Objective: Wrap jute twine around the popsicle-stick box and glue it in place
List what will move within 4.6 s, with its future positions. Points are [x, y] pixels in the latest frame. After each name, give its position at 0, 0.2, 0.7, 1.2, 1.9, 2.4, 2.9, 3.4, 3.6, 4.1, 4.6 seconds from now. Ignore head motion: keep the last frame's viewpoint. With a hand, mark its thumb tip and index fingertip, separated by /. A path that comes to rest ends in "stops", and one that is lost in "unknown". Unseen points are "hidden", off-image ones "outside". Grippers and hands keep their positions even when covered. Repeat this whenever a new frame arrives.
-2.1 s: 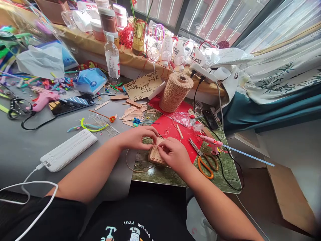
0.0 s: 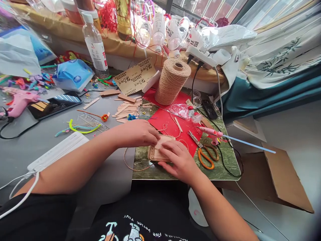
right hand: [161, 163]/[158, 150] [161, 162]/[156, 149] [160, 162]/[155, 146] [160, 162]/[155, 146] [159, 162]/[156, 148] [157, 162]/[154, 148] [158, 160]/[157, 144] [159, 158]/[157, 145] [160, 157]/[155, 145] [159, 155]/[155, 148] [160, 153]/[155, 148]

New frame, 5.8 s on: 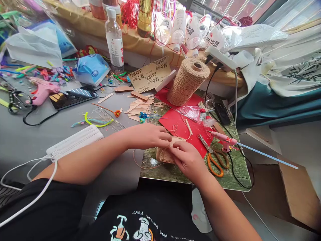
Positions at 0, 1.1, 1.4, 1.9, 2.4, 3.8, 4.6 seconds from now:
left hand: [162, 144]/[167, 148] [162, 144]/[167, 148] [162, 142]/[169, 147] [162, 142]/[172, 149] [164, 141]/[171, 139] [161, 145]/[164, 146] [163, 145]/[163, 144]
right hand: [173, 152]/[166, 151] [169, 149]/[165, 149] [169, 151]/[165, 151] [172, 148]/[169, 148] [176, 146]/[173, 148] [174, 150]/[166, 147] [175, 151]/[167, 148]

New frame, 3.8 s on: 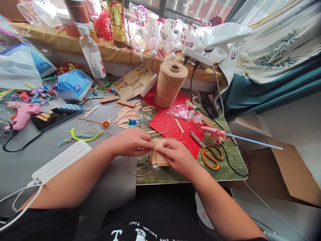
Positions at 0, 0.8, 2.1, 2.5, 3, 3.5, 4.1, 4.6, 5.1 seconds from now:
loose strand of jute twine: [154, 147] [155, 148] [154, 148] [154, 148] [164, 151] [166, 143] [163, 136] [161, 141] [161, 140]
left hand: [150, 150]/[154, 150] [152, 150]/[153, 148] [151, 149]/[155, 146] [150, 150]/[153, 152] [148, 145]/[149, 147] [147, 139]/[153, 138] [151, 141]/[152, 141] stops
right hand: [163, 153]/[155, 150] [164, 153]/[156, 151] [164, 154]/[156, 151] [167, 154]/[159, 149] [177, 159]/[178, 150] [179, 142]/[177, 142] [170, 148]/[168, 139] [167, 145]/[167, 147] [166, 141]/[167, 144]

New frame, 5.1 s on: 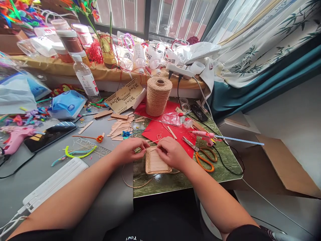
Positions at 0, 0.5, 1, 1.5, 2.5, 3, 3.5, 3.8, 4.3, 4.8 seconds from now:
loose strand of jute twine: [153, 149] [153, 147] [152, 147] [153, 146] [158, 146] [162, 148] [162, 147] [162, 146] [169, 148] [180, 149]
left hand: [144, 150]/[143, 152] [145, 150]/[143, 152] [144, 149]/[142, 151] [144, 149]/[143, 151] [149, 146]/[148, 139] [154, 149]/[157, 150] [153, 150]/[155, 146] [149, 144]/[150, 146] [143, 138]/[143, 137] [152, 181]/[155, 141]
right hand: [158, 149]/[159, 152] [157, 148]/[158, 151] [158, 147]/[158, 151] [158, 147]/[158, 150] [168, 149]/[165, 147] [173, 149]/[171, 148] [172, 149]/[171, 150] [175, 150]/[174, 152] [193, 153]/[192, 151] [194, 149]/[194, 143]

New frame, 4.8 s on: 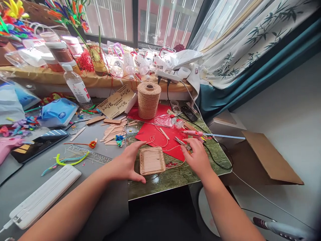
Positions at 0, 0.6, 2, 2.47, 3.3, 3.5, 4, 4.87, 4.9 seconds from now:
loose strand of jute twine: [171, 149] [147, 145] [147, 149] [149, 150] [148, 149] [148, 149] [152, 149] [178, 149] [179, 148]
left hand: [144, 181]/[146, 142] [140, 180]/[144, 145] [139, 177]/[145, 147] [137, 152]/[138, 152] [137, 152]/[136, 153] [137, 152]/[136, 153] [138, 151]/[138, 151] [144, 182]/[151, 149] [145, 183]/[152, 149]
right hand: [183, 147]/[183, 141] [149, 151]/[149, 152] [151, 152]/[150, 151] [163, 152]/[161, 151] [164, 153]/[160, 151] [164, 154]/[159, 151] [165, 156]/[162, 150] [196, 153]/[194, 147] [198, 151]/[196, 146]

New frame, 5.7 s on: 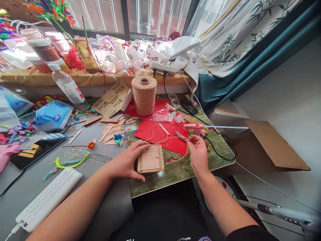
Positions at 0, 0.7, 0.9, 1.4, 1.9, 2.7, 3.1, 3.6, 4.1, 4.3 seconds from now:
twine-wrapped popsicle-stick box: [151, 159] [149, 160] [148, 158] [151, 145] [143, 150] [138, 150] [140, 150] [132, 154] [139, 159] [146, 145]
loose strand of jute twine: [178, 139] [177, 150] stops
left hand: [145, 181]/[150, 145] [140, 180]/[144, 141] [141, 177]/[142, 141] [142, 168]/[133, 131] [139, 166]/[132, 137] [125, 161]/[130, 131] [137, 154]/[134, 131] [132, 148]/[136, 136] [135, 153]/[140, 141] [132, 152]/[138, 137]
right hand: [188, 141]/[192, 137] [152, 159]/[148, 146] [149, 170]/[147, 146] [155, 155]/[164, 130] [148, 167]/[158, 131] [138, 160]/[155, 134] [136, 168]/[148, 139] [138, 174]/[147, 144] [139, 177]/[143, 141] [157, 142]/[141, 138]

